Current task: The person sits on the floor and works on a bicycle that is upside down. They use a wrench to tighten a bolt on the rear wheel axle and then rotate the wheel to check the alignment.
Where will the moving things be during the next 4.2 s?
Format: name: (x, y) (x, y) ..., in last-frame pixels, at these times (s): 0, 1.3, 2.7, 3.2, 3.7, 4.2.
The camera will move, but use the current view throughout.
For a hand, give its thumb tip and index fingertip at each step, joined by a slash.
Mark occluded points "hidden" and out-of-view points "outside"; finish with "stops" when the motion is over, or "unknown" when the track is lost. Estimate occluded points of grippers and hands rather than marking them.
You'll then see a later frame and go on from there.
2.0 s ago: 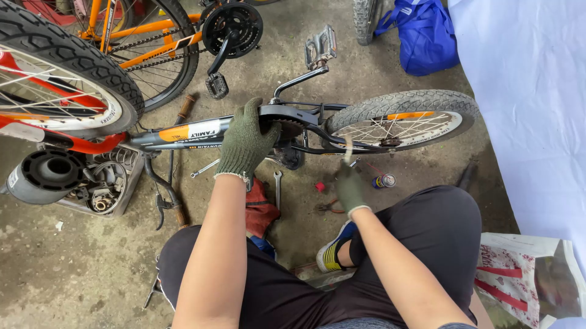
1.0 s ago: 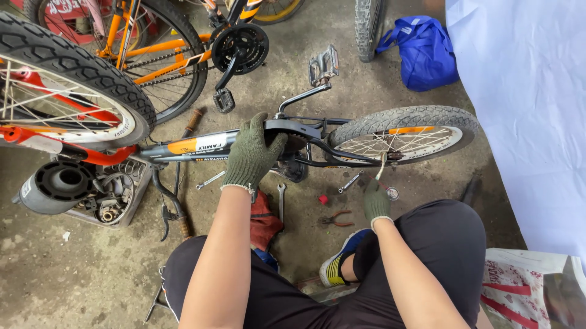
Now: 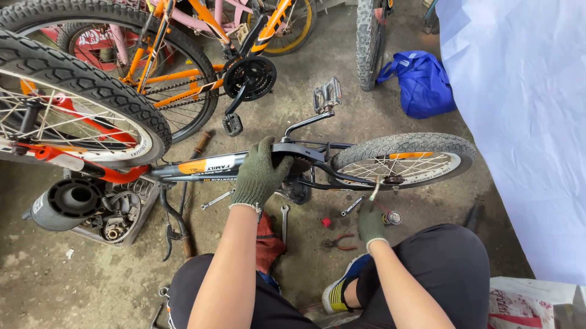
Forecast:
small cream-handled brush: (375, 189) (344, 182) (356, 187) (348, 183) (346, 179) (372, 188)
right hand: (364, 201)/(359, 213) (334, 196)/(325, 211) (349, 198)/(345, 212) (338, 197)/(327, 211) (335, 194)/(328, 208) (365, 196)/(356, 208)

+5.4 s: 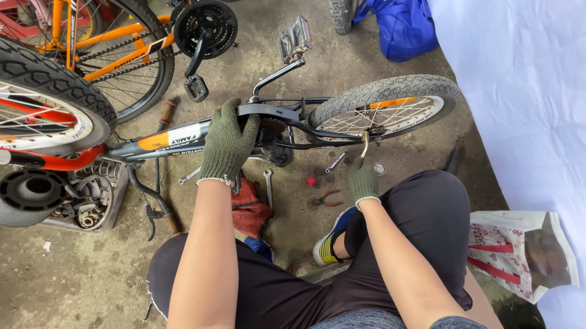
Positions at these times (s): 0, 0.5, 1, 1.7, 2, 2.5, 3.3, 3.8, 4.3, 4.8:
small cream-handled brush: (365, 145) (319, 140) (366, 135) (335, 138) (320, 136) (367, 140) (292, 146) (334, 151) (377, 145) (304, 133)
right hand: (358, 159)/(359, 165) (311, 157)/(314, 165) (354, 154)/(356, 158) (327, 153)/(328, 161) (311, 149)/(308, 157) (360, 151)/(358, 159) (285, 162)/(287, 168) (333, 165)/(337, 174) (360, 160)/(363, 168) (297, 150)/(297, 159)

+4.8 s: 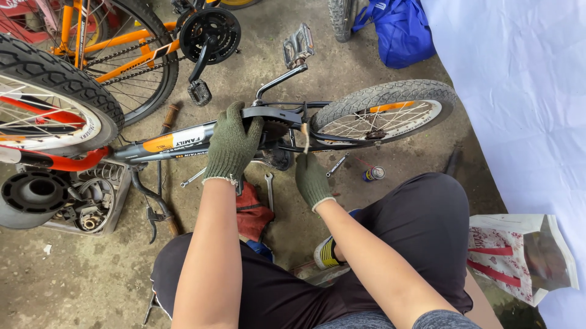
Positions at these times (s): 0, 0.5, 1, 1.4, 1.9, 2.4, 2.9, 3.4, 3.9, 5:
small cream-handled brush: (306, 139) (367, 149) (336, 149) (301, 155) (361, 148) (293, 138) (367, 148) (336, 147) (325, 148) (295, 141)
right hand: (299, 156)/(299, 165) (350, 161)/(349, 163) (317, 169)/(320, 170) (291, 166)/(293, 174) (354, 159)/(349, 168) (285, 150)/(286, 160) (358, 161)/(360, 159) (325, 162)/(326, 167) (314, 165)/(315, 164) (295, 160)/(299, 136)

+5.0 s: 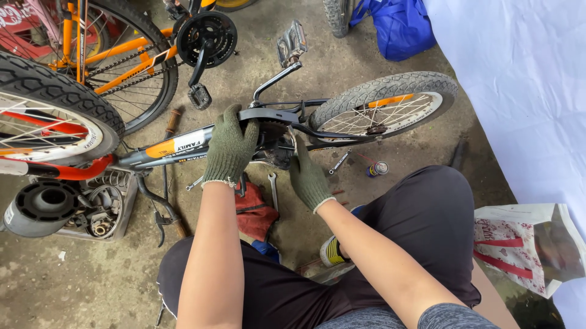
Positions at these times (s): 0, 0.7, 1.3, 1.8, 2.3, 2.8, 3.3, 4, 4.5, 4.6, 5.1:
small cream-handled brush: (294, 139) (368, 145) (297, 136) (376, 145) (298, 140) (360, 148) (361, 144) (354, 143) (372, 144) (364, 144) (295, 136)
right hand: (294, 158)/(297, 133) (359, 159)/(360, 161) (294, 149)/(295, 154) (368, 156)/(371, 158) (293, 158)/(298, 154) (352, 163)/(356, 159) (350, 158)/(352, 162) (344, 154)/(347, 156) (364, 157)/(367, 153) (356, 154)/(357, 153) (290, 150)/(291, 152)

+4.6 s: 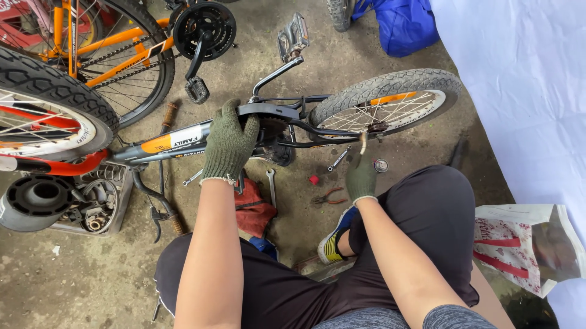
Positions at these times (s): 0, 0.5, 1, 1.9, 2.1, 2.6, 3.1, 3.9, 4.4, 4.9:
small cream-handled brush: (363, 143) (294, 134) (375, 137) (296, 135) (320, 158) (371, 135) (304, 125) (370, 140) (305, 126) (345, 138)
right hand: (355, 153)/(357, 152) (289, 148)/(290, 150) (370, 144)/(368, 154) (291, 146)/(295, 155) (319, 170)/(318, 180) (364, 154)/(375, 133) (303, 146)/(309, 125) (367, 157)/(371, 130) (300, 148)/(305, 118) (338, 151)/(347, 122)

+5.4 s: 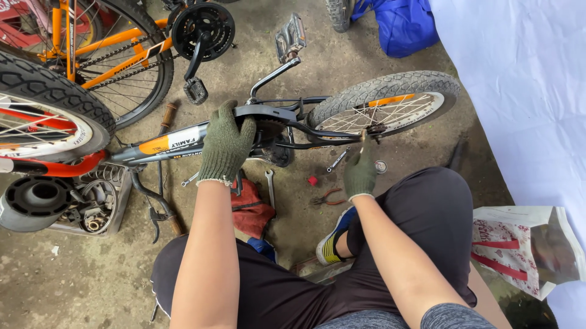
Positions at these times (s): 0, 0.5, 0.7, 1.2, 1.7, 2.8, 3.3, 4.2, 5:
small cream-handled brush: (363, 138) (288, 131) (292, 132) (375, 140) (330, 139) (364, 142) (298, 126) (358, 144) (303, 138)
right hand: (355, 151)/(363, 135) (286, 143)/(288, 117) (291, 143)/(292, 117) (369, 154)/(379, 131) (322, 156)/(330, 134) (356, 158)/(367, 140) (296, 143)/(297, 113) (350, 155)/(363, 128) (304, 153)/(302, 127)

